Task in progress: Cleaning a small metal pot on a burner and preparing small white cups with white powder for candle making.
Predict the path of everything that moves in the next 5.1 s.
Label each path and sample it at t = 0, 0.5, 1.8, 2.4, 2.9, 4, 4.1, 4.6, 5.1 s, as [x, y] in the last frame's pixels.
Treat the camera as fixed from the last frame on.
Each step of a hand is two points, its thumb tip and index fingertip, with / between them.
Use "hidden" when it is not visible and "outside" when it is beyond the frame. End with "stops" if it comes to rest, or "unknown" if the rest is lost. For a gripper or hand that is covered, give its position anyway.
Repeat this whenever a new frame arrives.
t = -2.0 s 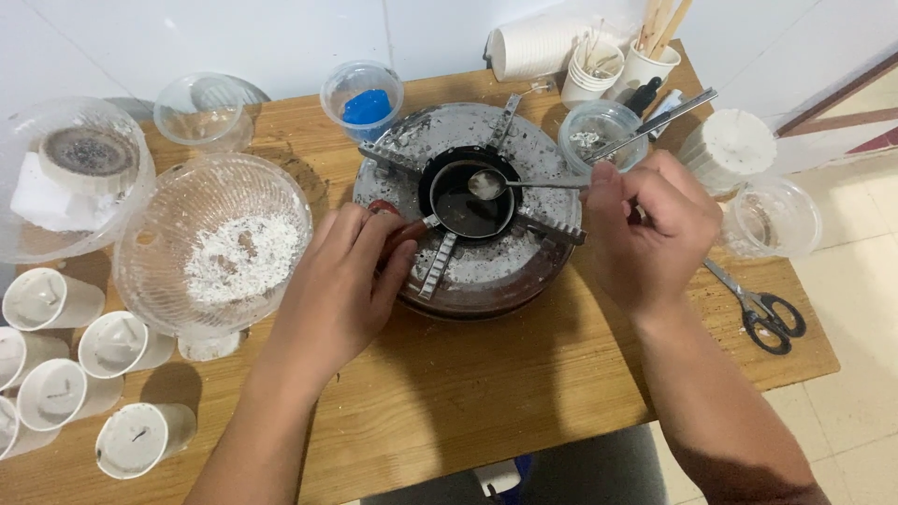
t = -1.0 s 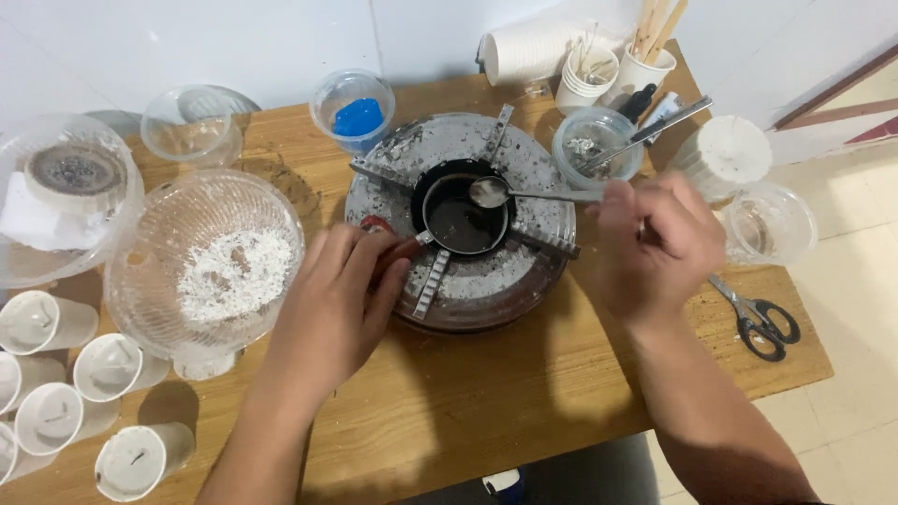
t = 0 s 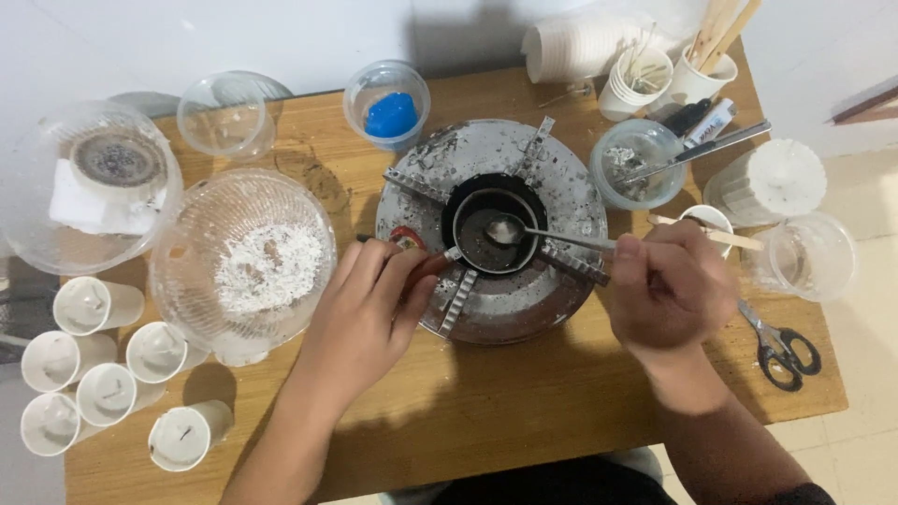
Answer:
small metal pot with wooden handle: [494, 233] [494, 242] [491, 222] [488, 220] [486, 220] [492, 201] [491, 195] [496, 210] [499, 216]
metal spoon: [558, 237] [546, 240] [540, 203] [529, 195] [535, 212] [533, 183] [536, 183] [559, 188] [539, 180]
left hand: [435, 280]/[431, 258] [437, 287]/[427, 269] [428, 271]/[419, 248] [425, 269]/[421, 244] [423, 269]/[418, 245] [428, 266]/[412, 237] [427, 262]/[412, 233] [433, 270]/[416, 248] [434, 274]/[417, 261]
right hand: [629, 238]/[631, 279] [586, 225]/[600, 270] [569, 169]/[595, 210] [547, 157]/[576, 187] [561, 171]/[587, 205] [586, 163]/[601, 184] [593, 161]/[608, 181] [591, 164]/[618, 186] [556, 162]/[587, 189]

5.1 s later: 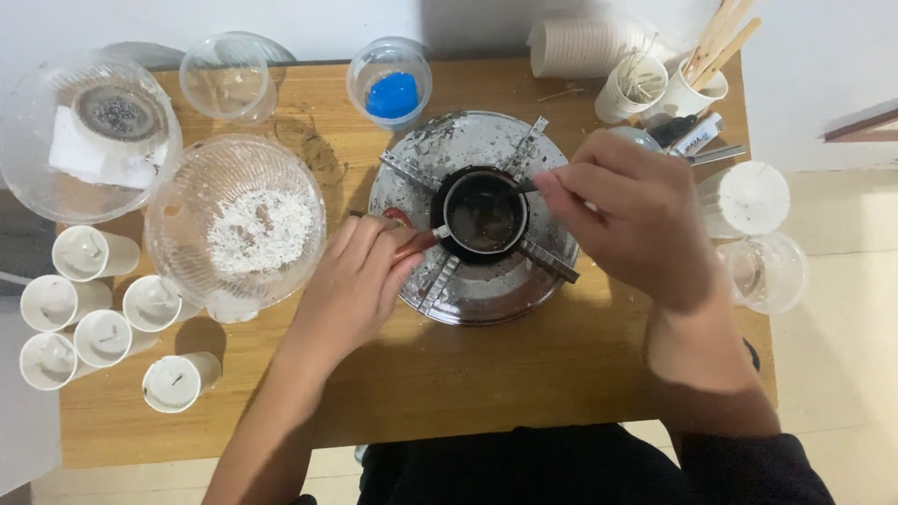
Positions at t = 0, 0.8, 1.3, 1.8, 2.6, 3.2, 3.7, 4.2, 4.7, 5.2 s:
metal spoon: [522, 188] [527, 200] [542, 195] [537, 191] [551, 193] [544, 193] [544, 201] [534, 201] [528, 213] [527, 207]
left hand: [419, 260]/[404, 246] [421, 270]/[411, 249] [428, 275]/[423, 254] [422, 265]/[422, 240] [424, 282]/[422, 257] [416, 269]/[417, 237] [409, 254]/[410, 224] [413, 261]/[413, 231] stops
right hand: [538, 174]/[564, 201] [547, 179]/[575, 211] [574, 169]/[605, 206] [575, 169]/[609, 208] [588, 167]/[623, 207] [583, 171]/[619, 210] [581, 173]/[613, 215] [551, 183]/[575, 216] [545, 201]/[569, 229] [547, 179]/[579, 218]

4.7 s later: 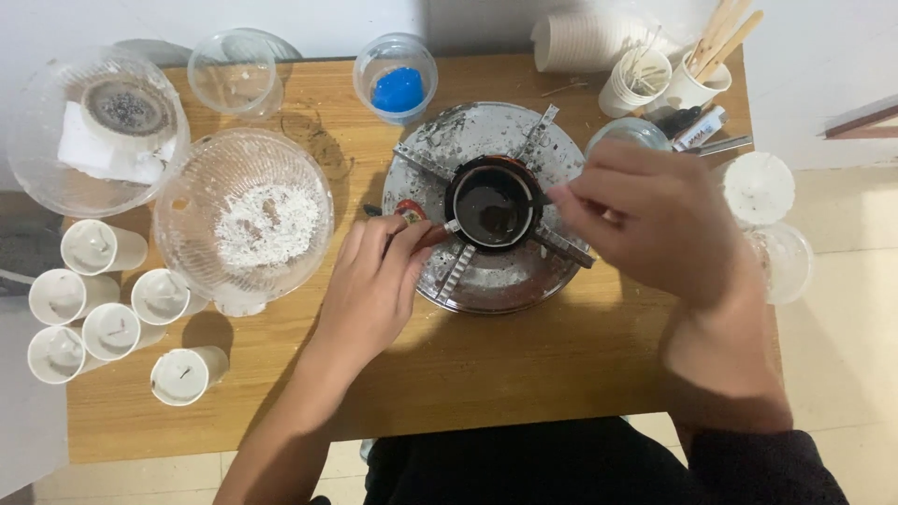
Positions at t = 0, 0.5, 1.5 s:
metal spoon: [539, 201] [538, 194] [552, 177]
right hand: [556, 187]/[580, 216] [558, 166]/[590, 204] [593, 147]/[617, 190]

